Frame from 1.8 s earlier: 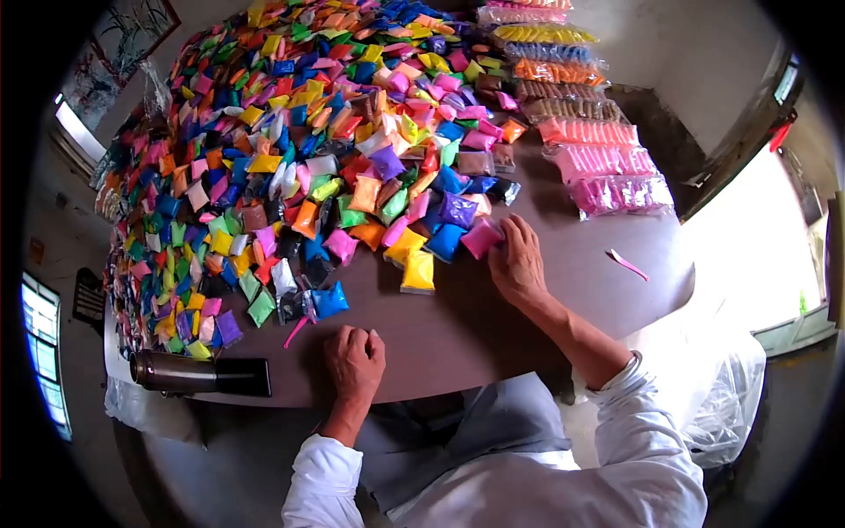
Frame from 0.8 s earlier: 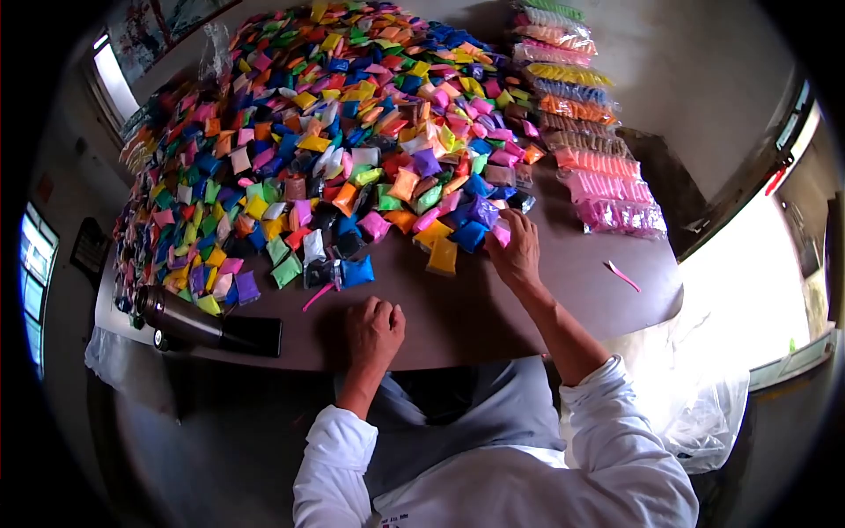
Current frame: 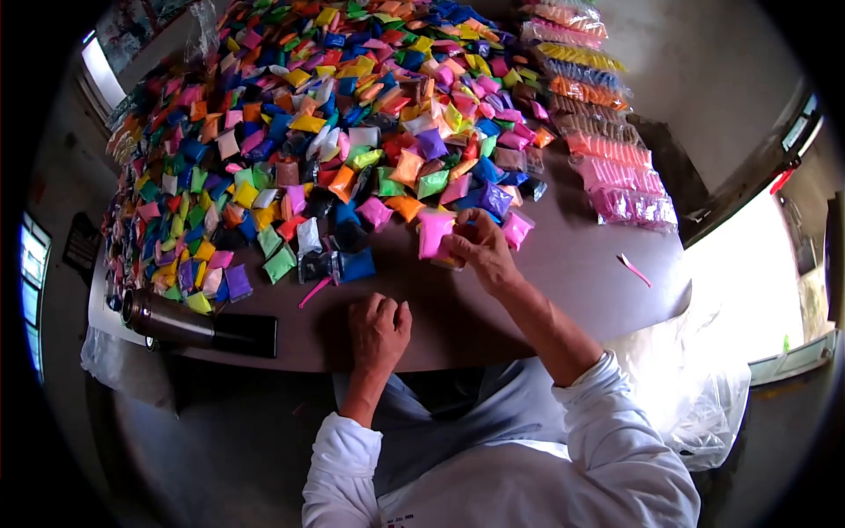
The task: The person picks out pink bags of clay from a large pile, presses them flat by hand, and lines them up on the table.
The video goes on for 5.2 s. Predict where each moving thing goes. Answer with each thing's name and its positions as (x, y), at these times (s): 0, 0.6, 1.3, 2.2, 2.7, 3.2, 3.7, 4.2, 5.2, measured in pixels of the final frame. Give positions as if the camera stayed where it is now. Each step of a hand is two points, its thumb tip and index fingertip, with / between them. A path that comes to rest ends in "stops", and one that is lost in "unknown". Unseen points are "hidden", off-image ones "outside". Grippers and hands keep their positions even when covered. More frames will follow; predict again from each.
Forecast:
pink clay bag: (434, 234) (408, 286) (407, 286) (403, 288) (405, 298) (410, 287) (405, 296) (406, 309) (407, 313)
left hand: (405, 305)/(395, 312) (412, 303)/(398, 306) (419, 315)/(403, 310) (403, 303)/(397, 304) (415, 312)/(404, 311) (407, 310)/(400, 309) (410, 312)/(403, 304) (389, 301)/(391, 309) (395, 302)/(393, 308)
right hand: (450, 236)/(452, 223) (419, 291)/(416, 277) (416, 297)/(408, 287) (410, 288)/(407, 289) (407, 294)/(408, 299) (408, 296)/(404, 294) (411, 299)/(404, 294) (408, 312)/(405, 301) (404, 318)/(399, 300)

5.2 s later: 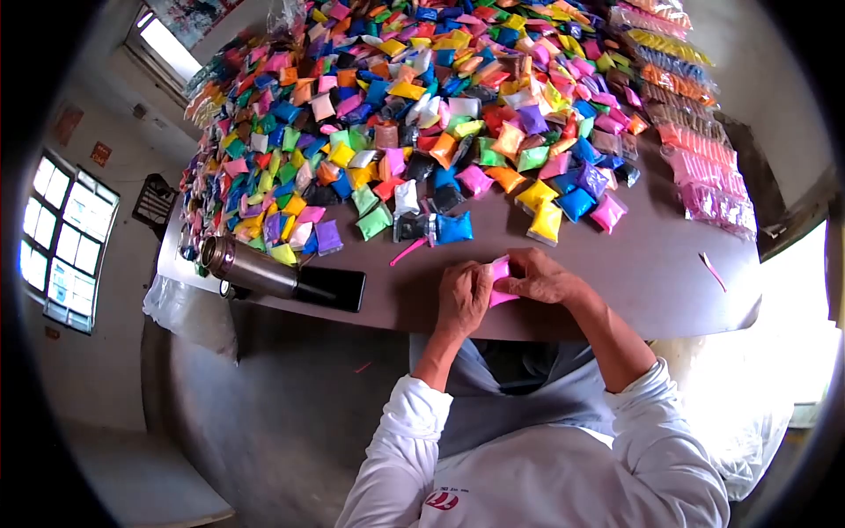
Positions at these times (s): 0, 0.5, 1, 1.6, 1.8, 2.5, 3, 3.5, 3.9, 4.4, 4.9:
pink clay bag: (500, 280) (508, 254) (426, 265) (400, 276) stops
pink clay bag: (474, 181) (474, 181) (474, 181) (474, 181) (474, 181) (495, 241) (523, 326) stops
left hand: (491, 267)/(487, 274) (491, 268)/(487, 279) (515, 321)/(507, 317) (514, 338)/(510, 327) (512, 335)/(506, 333) (517, 335)/(507, 337) (522, 340)/(509, 327) (521, 341)/(511, 330) (532, 346)/(518, 333) (521, 342)/(511, 330) (521, 345)/(510, 333)
right hand: (497, 285)/(494, 267) (510, 247)/(508, 242) (432, 263)/(439, 256) (416, 256)/(422, 247) (461, 201)/(465, 193) (504, 258)/(504, 226) (532, 326)/(521, 314) (519, 334)/(514, 325) (517, 333)/(514, 326) (521, 330)/(519, 325) (528, 322)/(523, 325)

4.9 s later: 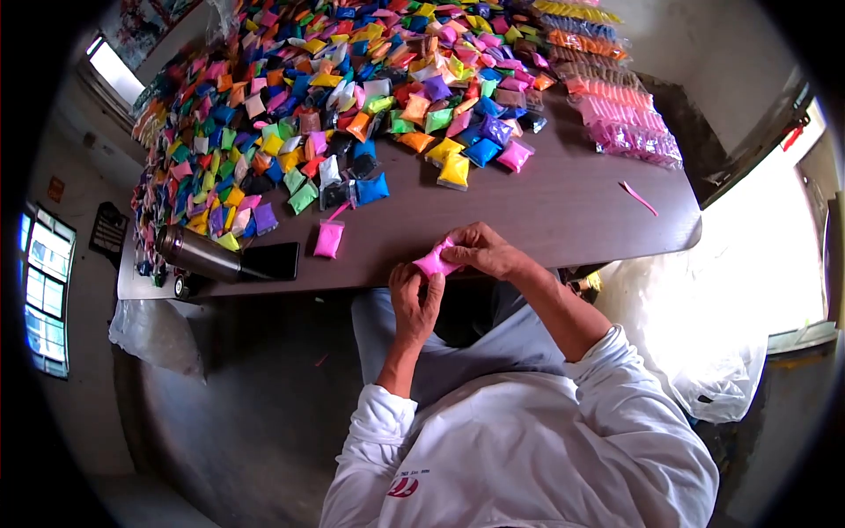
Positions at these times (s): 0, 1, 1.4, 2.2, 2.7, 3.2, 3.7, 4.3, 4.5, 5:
right hand: (442, 252)/(439, 258) (443, 262)/(442, 263) (431, 261)/(435, 267) (442, 260)/(435, 259) (444, 255)/(438, 257) (434, 261)/(431, 263) (435, 263)/(432, 266) (431, 263)/(438, 273) (432, 259)/(441, 274) (430, 275)/(431, 274)

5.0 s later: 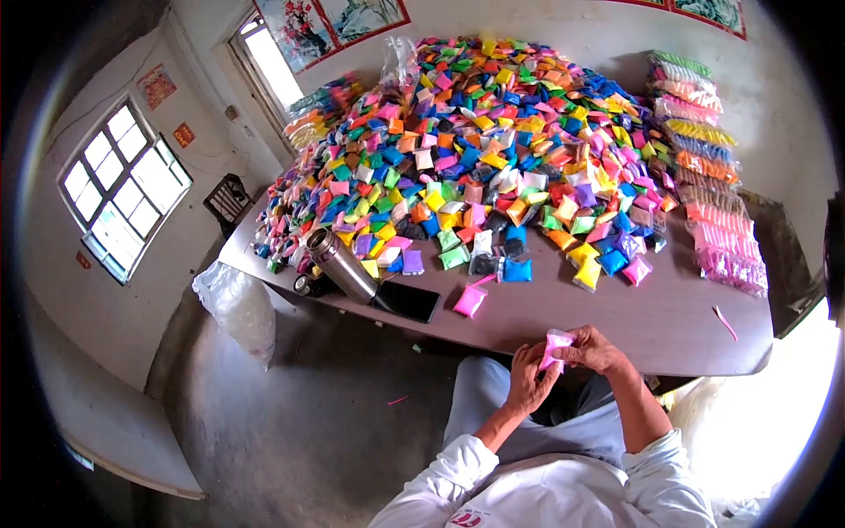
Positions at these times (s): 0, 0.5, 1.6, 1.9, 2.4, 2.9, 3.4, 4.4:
pink clay bag: (556, 348) (537, 321) (487, 311) (478, 305) (484, 308) stops
pink clay bag: (599, 231) (599, 231) (599, 231) (599, 231) (599, 231) (596, 231) (593, 253) (556, 401)
left hand: (559, 364)/(556, 349) (562, 367)/(551, 368) (557, 374)/(549, 375) (557, 373)/(551, 373) (560, 375)/(552, 376) (559, 374)/(551, 377) (566, 371)/(553, 376) (547, 404)/(555, 413)
right hand: (555, 353)/(553, 353) (545, 315)/(542, 317) (478, 307)/(475, 288) (473, 309)/(466, 288) (485, 302)/(481, 289) (597, 236)/(592, 226) (612, 242)/(608, 247) (582, 402)/(575, 407)

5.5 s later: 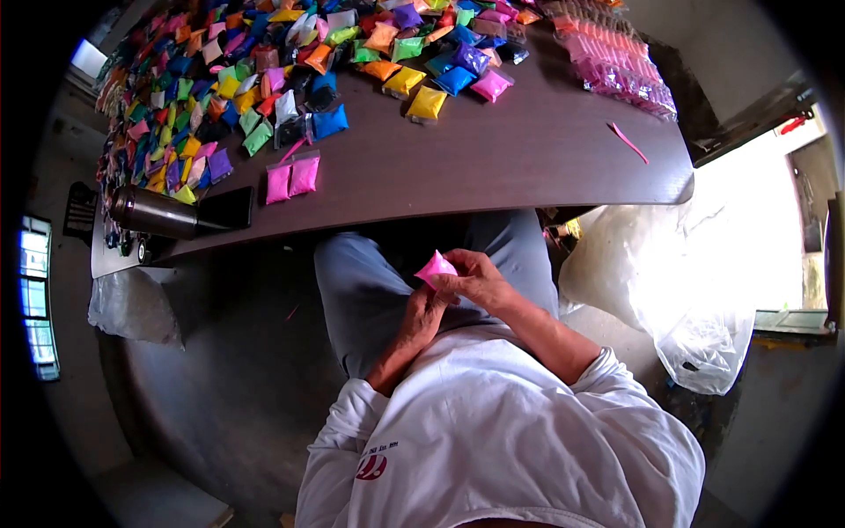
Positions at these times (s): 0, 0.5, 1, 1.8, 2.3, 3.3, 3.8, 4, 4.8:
pink clay bag: (437, 271) (446, 275) (441, 282) (445, 280) (381, 188) (336, 165) stops
pink clay bag: (491, 86) (491, 86) (491, 86) (491, 86) (491, 86) (491, 86) (491, 104) (472, 217) (440, 271)
left hand: (450, 288)/(453, 285) (452, 290)/(455, 293) (424, 280)/(442, 308) (426, 285)/(448, 295) (423, 274)/(435, 293) (420, 273)/(431, 289) (421, 274)/(433, 288) (423, 273)/(436, 290) (425, 274)/(443, 286)
right hand: (439, 272)/(437, 269) (452, 254)/(447, 270) (448, 284)/(437, 270) (441, 279)/(440, 286) (380, 186)/(395, 186) (425, 114)/(435, 99) (499, 101)/(506, 98) (484, 216)/(477, 200) (434, 265)/(430, 267)

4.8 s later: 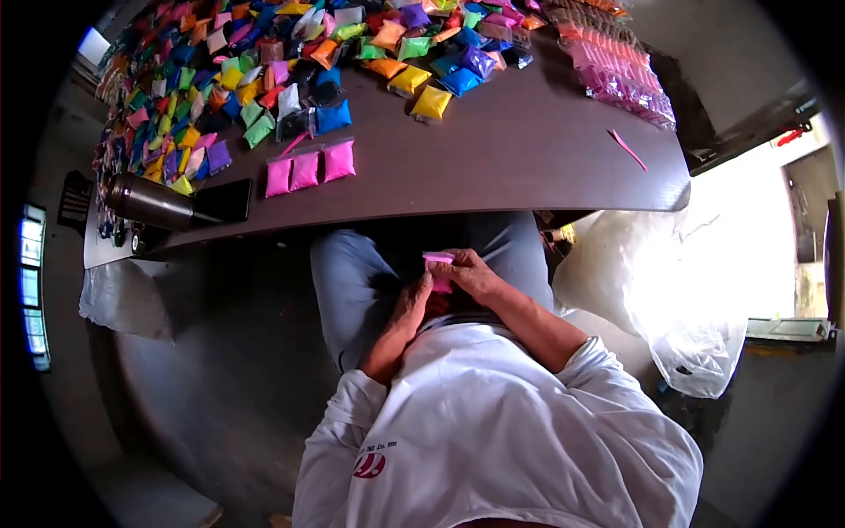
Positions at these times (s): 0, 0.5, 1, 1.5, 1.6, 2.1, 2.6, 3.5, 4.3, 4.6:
pink clay bag: (438, 271) (436, 268) (439, 267) (435, 263) (434, 262) (438, 264) (461, 285) (496, 207) (484, 202) (481, 202)
pink plastic sculpting tool: (629, 149) (629, 149) (629, 149) (629, 149) (629, 149) (629, 149) (629, 149) (629, 149) (585, 147) (580, 145)
left hand: (424, 274)/(441, 286) (430, 274)/(442, 286) (431, 275)/(443, 285) (421, 272)/(440, 284) (427, 273)/(439, 286) (429, 276)/(444, 286) (462, 298)/(459, 290) (496, 208)/(503, 233) (483, 203)/(493, 233) (482, 202)/(491, 231)
right hand: (433, 264)/(429, 266) (436, 257)/(432, 265) (432, 259)/(437, 278) (430, 262)/(432, 278) (430, 257)/(428, 272) (435, 265)/(432, 272) (458, 285)/(459, 283) (635, 137)/(645, 133) (584, 158)/(587, 155) (579, 152)/(578, 153)

